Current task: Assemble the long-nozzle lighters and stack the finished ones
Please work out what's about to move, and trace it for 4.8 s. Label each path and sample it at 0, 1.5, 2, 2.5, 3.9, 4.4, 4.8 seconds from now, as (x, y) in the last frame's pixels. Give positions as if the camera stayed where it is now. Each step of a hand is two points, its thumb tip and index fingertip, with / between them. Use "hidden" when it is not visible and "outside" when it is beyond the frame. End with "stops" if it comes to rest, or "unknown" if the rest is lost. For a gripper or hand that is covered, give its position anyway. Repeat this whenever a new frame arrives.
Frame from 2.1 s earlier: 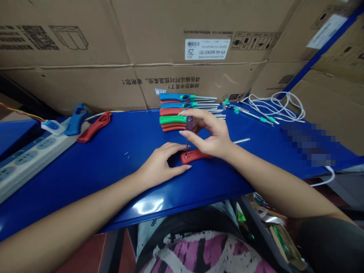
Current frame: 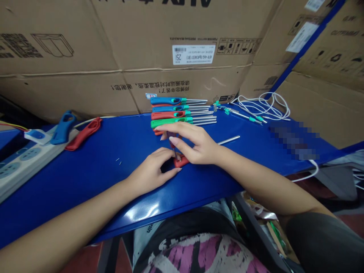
right hand: (172, 141)/(156, 133) (174, 139)/(157, 134) (173, 137)/(161, 136) (170, 141)/(163, 138) (173, 145)/(164, 141) (175, 140)/(163, 138) (170, 149)/(168, 146)

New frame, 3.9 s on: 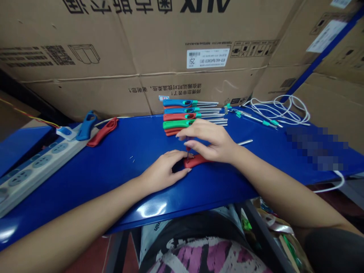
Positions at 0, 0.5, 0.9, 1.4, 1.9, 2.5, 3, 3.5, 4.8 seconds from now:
small screwdriver with translucent handle: (190, 145) (187, 144) (189, 145) (189, 146) (188, 147) (187, 146) (186, 148) hidden (246, 125)
red long-nozzle lighter: (206, 157) (206, 157) (206, 157) (206, 157) (206, 157) (205, 156) (206, 157) (204, 156) (188, 105)
left hand: (191, 170)/(194, 159) (191, 170)/(194, 158) (191, 169)/(193, 160) (191, 169)/(193, 160) (190, 169)/(193, 162) (190, 169)/(192, 161) (189, 169)/(190, 163) (191, 169)/(190, 163) (168, 107)/(172, 103)
right hand: (187, 145)/(178, 142) (188, 140)/(177, 138) (183, 150)/(181, 146) (186, 151)/(182, 148) (184, 150)/(183, 155) (185, 151)/(183, 151) (186, 144)/(173, 142) (179, 148)/(174, 147) (243, 130)/(239, 129)

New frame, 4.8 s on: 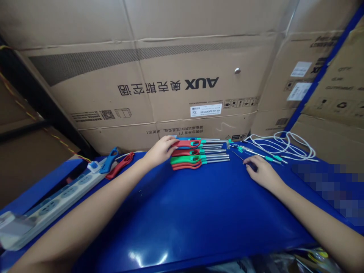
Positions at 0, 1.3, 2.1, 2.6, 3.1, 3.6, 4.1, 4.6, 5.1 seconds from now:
red lighter handle shell half: (121, 165) (121, 165) (134, 176) (193, 201) (192, 198) (200, 196) (200, 209) (199, 204) (196, 203)
orange-red lighter handle shell half: (122, 168) hidden (137, 178) (199, 202) (198, 200) (192, 192) (191, 181) stops
left hand: (176, 146)/(180, 142) (153, 150)/(150, 144) (145, 173)/(140, 172) (196, 209)/(203, 191) (188, 205)/(197, 189) (189, 198)/(192, 184) (199, 211)/(198, 198) (193, 212)/(194, 205) (191, 209)/(192, 203)
right hand: (247, 165)/(243, 164) (247, 165)/(243, 165) (246, 166)/(243, 164) (222, 202)/(216, 191) (217, 200)/(216, 199) (220, 190)/(223, 194) (227, 178)/(227, 179) (257, 155)/(258, 151) (259, 150)/(259, 150)

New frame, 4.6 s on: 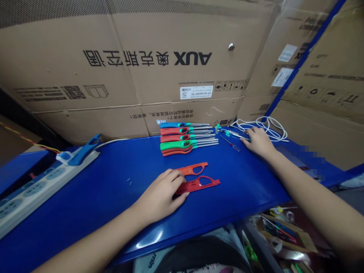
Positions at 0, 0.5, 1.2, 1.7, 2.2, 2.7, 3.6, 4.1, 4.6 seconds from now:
red lighter handle shell half: (196, 185) (193, 184) (186, 179) stops
metal nozzle tube with green collar and wires: (242, 136) (246, 133) (210, 166) (210, 171) (211, 178) (210, 177) (211, 175) stops
left hand: (186, 194)/(186, 187) (184, 191)/(184, 185) (183, 180)/(182, 161) (183, 180)/(185, 165) (181, 173)/(184, 169) (180, 175)/(183, 174) (180, 180)/(184, 178) stops
right hand: (241, 139)/(243, 135) (244, 134)/(244, 133) (213, 170)/(212, 168) (212, 174)/(208, 173) (214, 180)/(206, 179) (211, 180)/(208, 176) (212, 177)/(210, 176) (213, 179)/(210, 178) (212, 178)/(210, 180)

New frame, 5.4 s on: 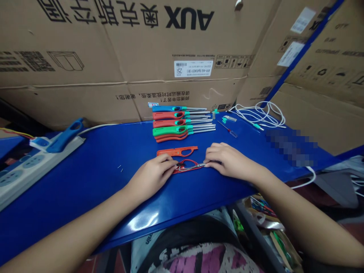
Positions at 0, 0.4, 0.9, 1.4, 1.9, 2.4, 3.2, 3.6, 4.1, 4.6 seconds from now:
left hand: (175, 167)/(180, 164) (176, 167)/(180, 165) (176, 168)/(181, 165) (176, 168)/(181, 165) (177, 168)/(180, 167) (176, 168)/(182, 164) (177, 174)/(174, 171) (174, 178)/(176, 172) (172, 179)/(180, 166) (179, 177)/(180, 164)
right hand: (206, 164)/(208, 168) (209, 164)/(212, 169) (209, 168)/(207, 168) (194, 171)/(192, 169) (194, 171)/(194, 168) (194, 171)/(194, 171) (192, 177)/(191, 173) (190, 179)/(191, 174) (191, 171)/(191, 172) (192, 166)/(191, 169)

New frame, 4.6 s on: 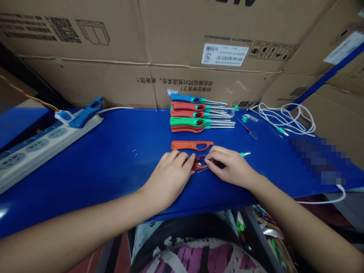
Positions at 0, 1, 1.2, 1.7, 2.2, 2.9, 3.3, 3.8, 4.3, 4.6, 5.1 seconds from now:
metal nozzle tube with green collar and wires: (226, 158) (227, 157) (226, 157) (226, 158) (226, 158) (228, 158) (233, 163) stops
small green plastic trigger: (245, 119) (245, 119) (245, 119) (245, 119) (245, 119) (245, 119) (245, 119) (246, 120) (252, 119) (232, 148) (218, 156)
left hand: (193, 170)/(195, 157) (193, 173)/(197, 163) (191, 174)/(201, 165) (192, 173)/(202, 167) (191, 173)/(202, 168) (191, 172)/(200, 167) (188, 172)/(199, 166) (190, 169)/(197, 165) stops
right hand: (207, 162)/(205, 164) (211, 168)/(210, 166) (210, 171)/(209, 165) (210, 170)/(208, 166) (210, 170)/(211, 166) (218, 159)/(214, 155) (255, 119)/(253, 114) (248, 121)/(243, 119) (249, 122)/(247, 120) (232, 150)/(225, 146) (222, 159)/(222, 160)

